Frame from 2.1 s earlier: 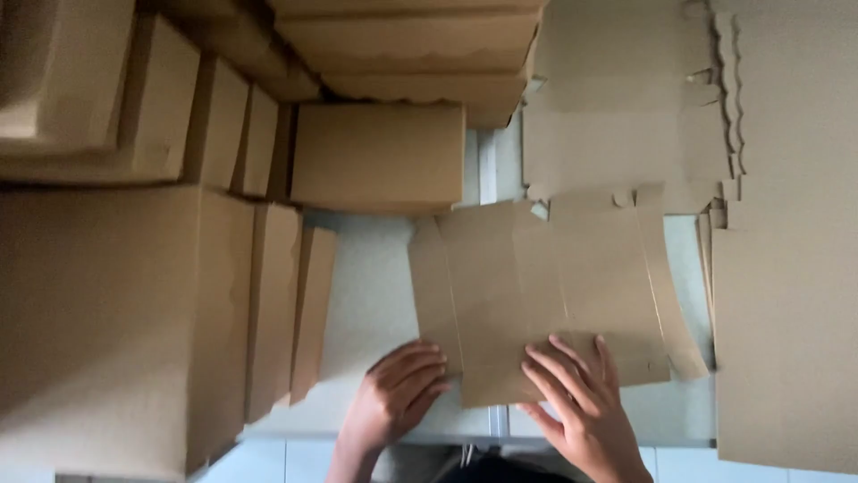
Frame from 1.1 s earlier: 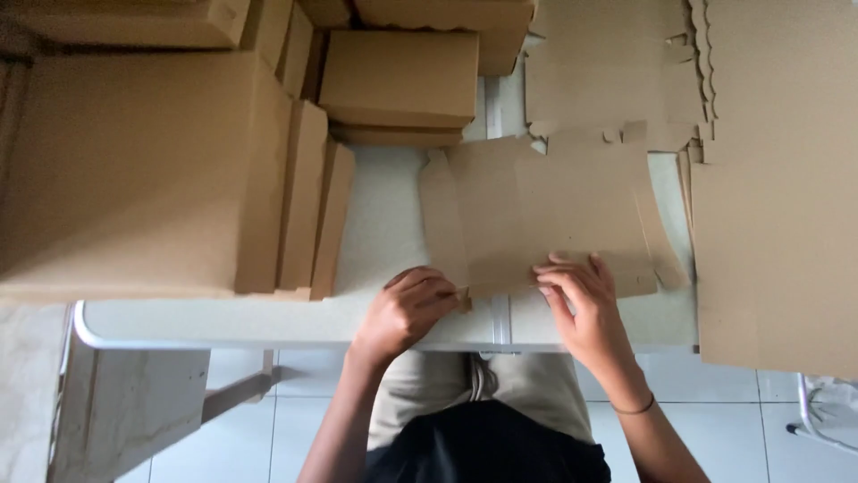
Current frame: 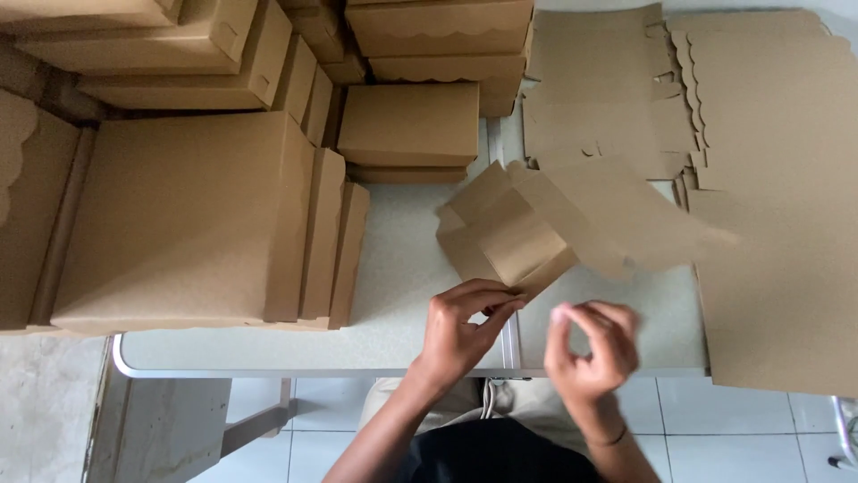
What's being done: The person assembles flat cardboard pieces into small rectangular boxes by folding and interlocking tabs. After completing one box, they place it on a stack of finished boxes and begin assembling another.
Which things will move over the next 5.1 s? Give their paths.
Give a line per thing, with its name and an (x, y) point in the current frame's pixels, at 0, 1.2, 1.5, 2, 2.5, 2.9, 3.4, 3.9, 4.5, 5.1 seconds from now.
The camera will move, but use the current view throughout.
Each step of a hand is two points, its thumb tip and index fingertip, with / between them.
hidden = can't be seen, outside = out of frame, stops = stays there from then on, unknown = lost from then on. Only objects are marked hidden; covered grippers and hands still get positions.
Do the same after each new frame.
brown cardboard box blank: (556, 225) (561, 208) (558, 205) (550, 208) (546, 207) (545, 206) (557, 199) (617, 215) (589, 183) (560, 187)
left hand: (521, 303)/(520, 301) (542, 294)/(551, 295) (547, 300)/(553, 296) (551, 307)/(556, 295) (545, 303)/(547, 292) (546, 307)/(539, 297) (573, 298)/(582, 281) (531, 301)/(547, 297) (590, 331)/(599, 328) (590, 324)/(587, 283)
right hand: (564, 305)/(566, 308) (553, 304)/(564, 316) (556, 301)/(564, 313) (552, 300)/(565, 314) (548, 295)/(547, 300) (553, 295)/(551, 301) (549, 330)/(594, 278) (695, 285)/(697, 276) (599, 338)/(626, 298) (560, 316)/(585, 259)

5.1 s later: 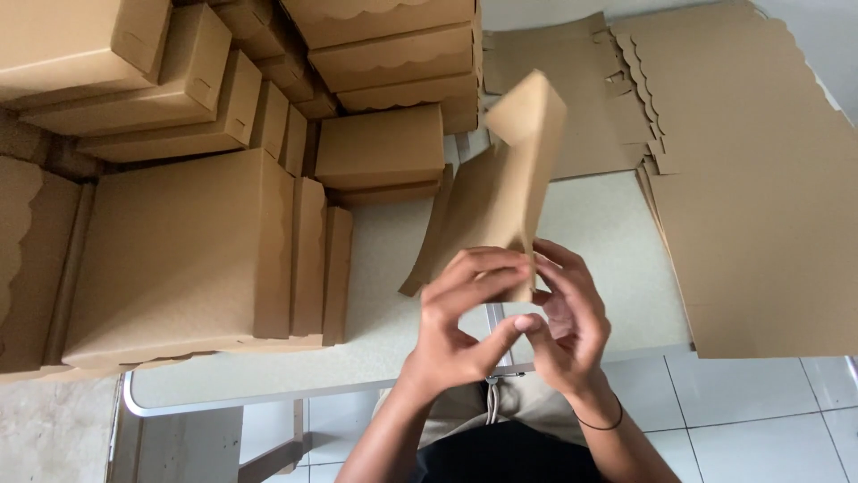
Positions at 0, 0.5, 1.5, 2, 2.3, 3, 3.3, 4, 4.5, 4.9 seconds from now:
brown cardboard box blank: (499, 195) (484, 235) (493, 225) (507, 230) (512, 236) (520, 240) (516, 239) (506, 241) stops
left hand: (534, 315)/(530, 278) (517, 289)/(540, 286) (505, 263)/(507, 261) (545, 271)/(552, 270) (547, 280)/(551, 280) (552, 298)/(559, 299) (554, 286)/(557, 281) (552, 274)/(561, 269) (557, 280)/(560, 278) (556, 279)/(562, 277)
right hand: (520, 313)/(537, 258) (552, 273)/(561, 234) (550, 268)/(544, 243) (572, 252)/(582, 238) (626, 256)/(613, 246) (616, 289)/(601, 279) (590, 299)/(613, 271) (583, 288)/(615, 267) (592, 293)/(619, 279) (592, 290)/(620, 283)

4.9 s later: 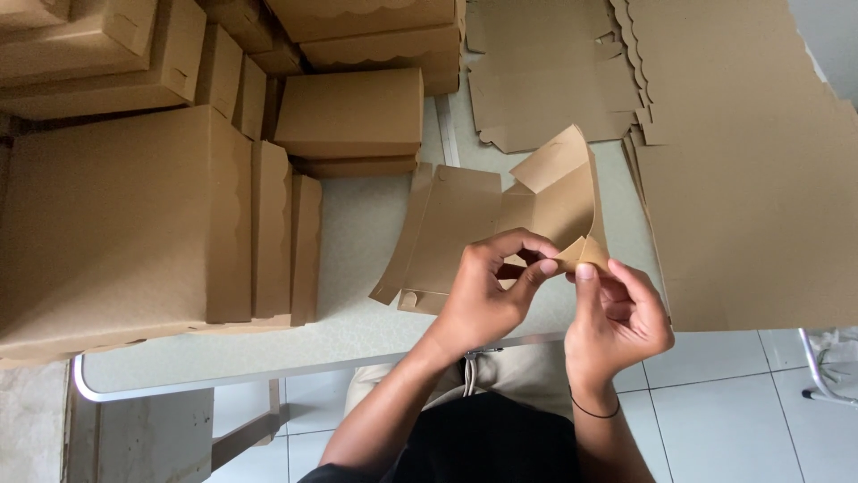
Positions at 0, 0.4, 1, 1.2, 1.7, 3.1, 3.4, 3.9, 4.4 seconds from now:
brown cardboard box blank: (499, 215) (498, 215) (498, 213) (497, 212) (497, 219) (498, 187) (497, 183) (494, 186) (486, 209)
left hand: (553, 258)/(559, 256) (549, 262)/(561, 260) (550, 253)/(561, 252) (548, 254)/(560, 252) (552, 253)/(563, 253) (504, 251)/(511, 246) (506, 250)/(509, 253) (512, 253)/(513, 263) (535, 263)/(538, 269)
right hand: (587, 268)/(615, 261) (580, 268)/(612, 259) (580, 261)/(602, 248) (594, 255)/(602, 247) (587, 254)/(605, 258) (537, 256)/(543, 264) (535, 252)/(544, 260) (542, 253)/(549, 256) (547, 259)/(561, 255)

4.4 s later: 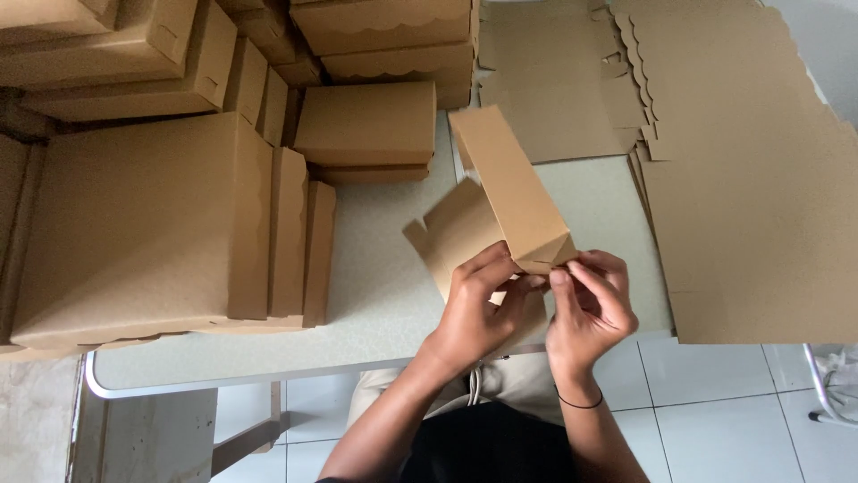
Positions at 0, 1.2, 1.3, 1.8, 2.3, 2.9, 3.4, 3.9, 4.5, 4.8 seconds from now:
brown cardboard box blank: (496, 217) (512, 249) (503, 246) (481, 226) (473, 229) (474, 221) (479, 215) stops
left hand: (543, 269)/(546, 275) (464, 335)/(464, 281) (491, 350)/(483, 300) (484, 297)/(489, 303) (488, 295)/(492, 299) (485, 314)/(484, 321) (491, 312)/(489, 314) (504, 308)/(499, 304) (502, 309)/(508, 305) (505, 308)/(512, 300)
right hand: (554, 267)/(568, 264) (568, 284)/(569, 282) (567, 280)/(566, 279) (512, 299)/(523, 280) (526, 283)/(514, 278) (512, 320)/(527, 311) (510, 316)/(533, 281) (509, 315)/(517, 302) (515, 310)/(525, 301) (516, 304)/(526, 296)

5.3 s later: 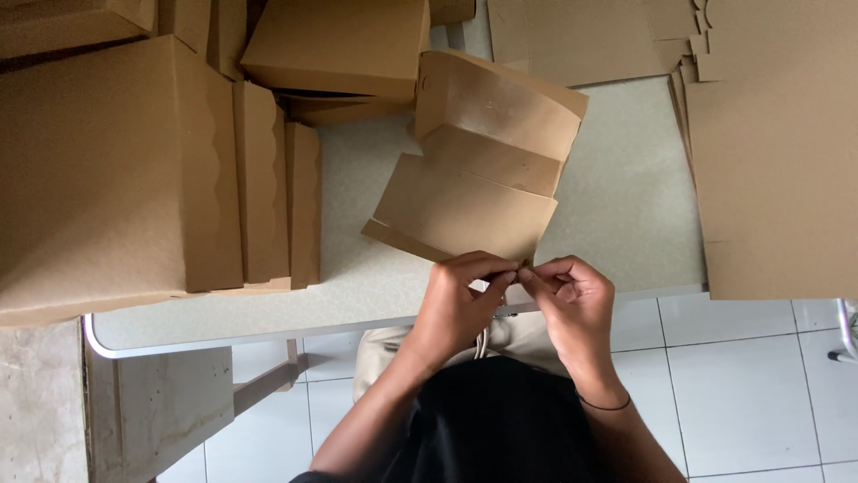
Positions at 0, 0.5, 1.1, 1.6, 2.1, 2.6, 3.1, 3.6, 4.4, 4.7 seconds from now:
brown cardboard box blank: (483, 164) (484, 175) (484, 185) (511, 181) (545, 136) (535, 127) (531, 121) (465, 167) (463, 169) (466, 178)
left hand: (509, 279)/(520, 269) (497, 284)/(517, 250) (485, 291)/(494, 267) (450, 274)/(451, 237) (496, 240)/(497, 209) (505, 255)/(512, 196) (520, 239)/(506, 204) (524, 257)/(523, 246) (521, 262)/(515, 251) (524, 259)/(524, 252)
right hand: (521, 274)/(533, 272) (504, 301)/(520, 298) (495, 307)/(510, 304) (553, 289)/(548, 286) (483, 316)/(547, 258) (528, 279)/(536, 272) (578, 264)/(571, 259) (573, 262)/(572, 254) (568, 264)/(568, 257) (565, 263)/(564, 250)

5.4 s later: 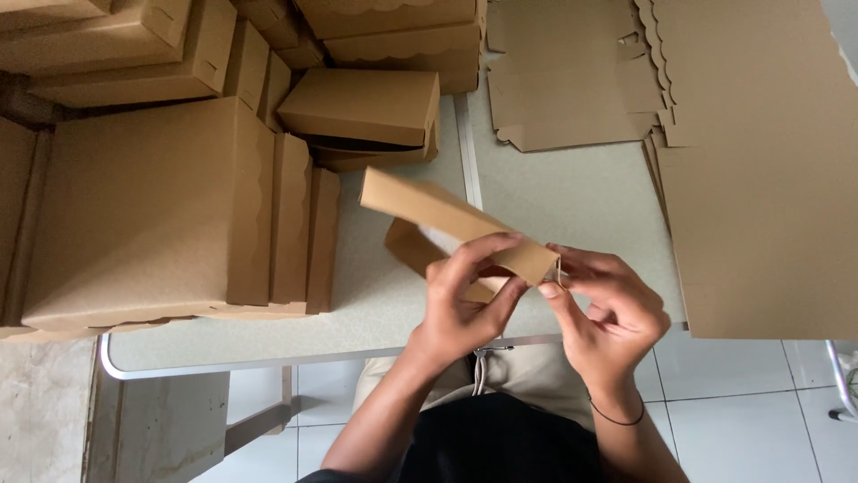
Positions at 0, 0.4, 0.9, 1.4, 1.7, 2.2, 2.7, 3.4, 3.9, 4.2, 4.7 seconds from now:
brown cardboard box blank: (453, 239) (446, 261) (446, 268) (448, 257) (447, 258) (445, 264) (477, 241) (481, 225) (468, 231) (463, 234) (463, 244)
left hand: (526, 274)/(518, 237) (539, 265)/(514, 237) (527, 265)/(490, 230) (521, 254)/(491, 215) (538, 250)/(499, 195) (525, 247)/(492, 215) (545, 328)/(524, 279) (506, 290)/(513, 276) (498, 287)/(505, 278) (505, 288)/(510, 278) (510, 302)/(518, 294)
right hand: (548, 282)/(565, 288) (558, 260)/(550, 231) (551, 262)/(542, 221) (555, 257)/(541, 212) (557, 248)/(546, 196) (555, 245)/(549, 206) (574, 211)/(604, 167) (536, 276)/(547, 258) (523, 272)/(533, 274) (515, 286)/(520, 271) (512, 313)/(529, 261)

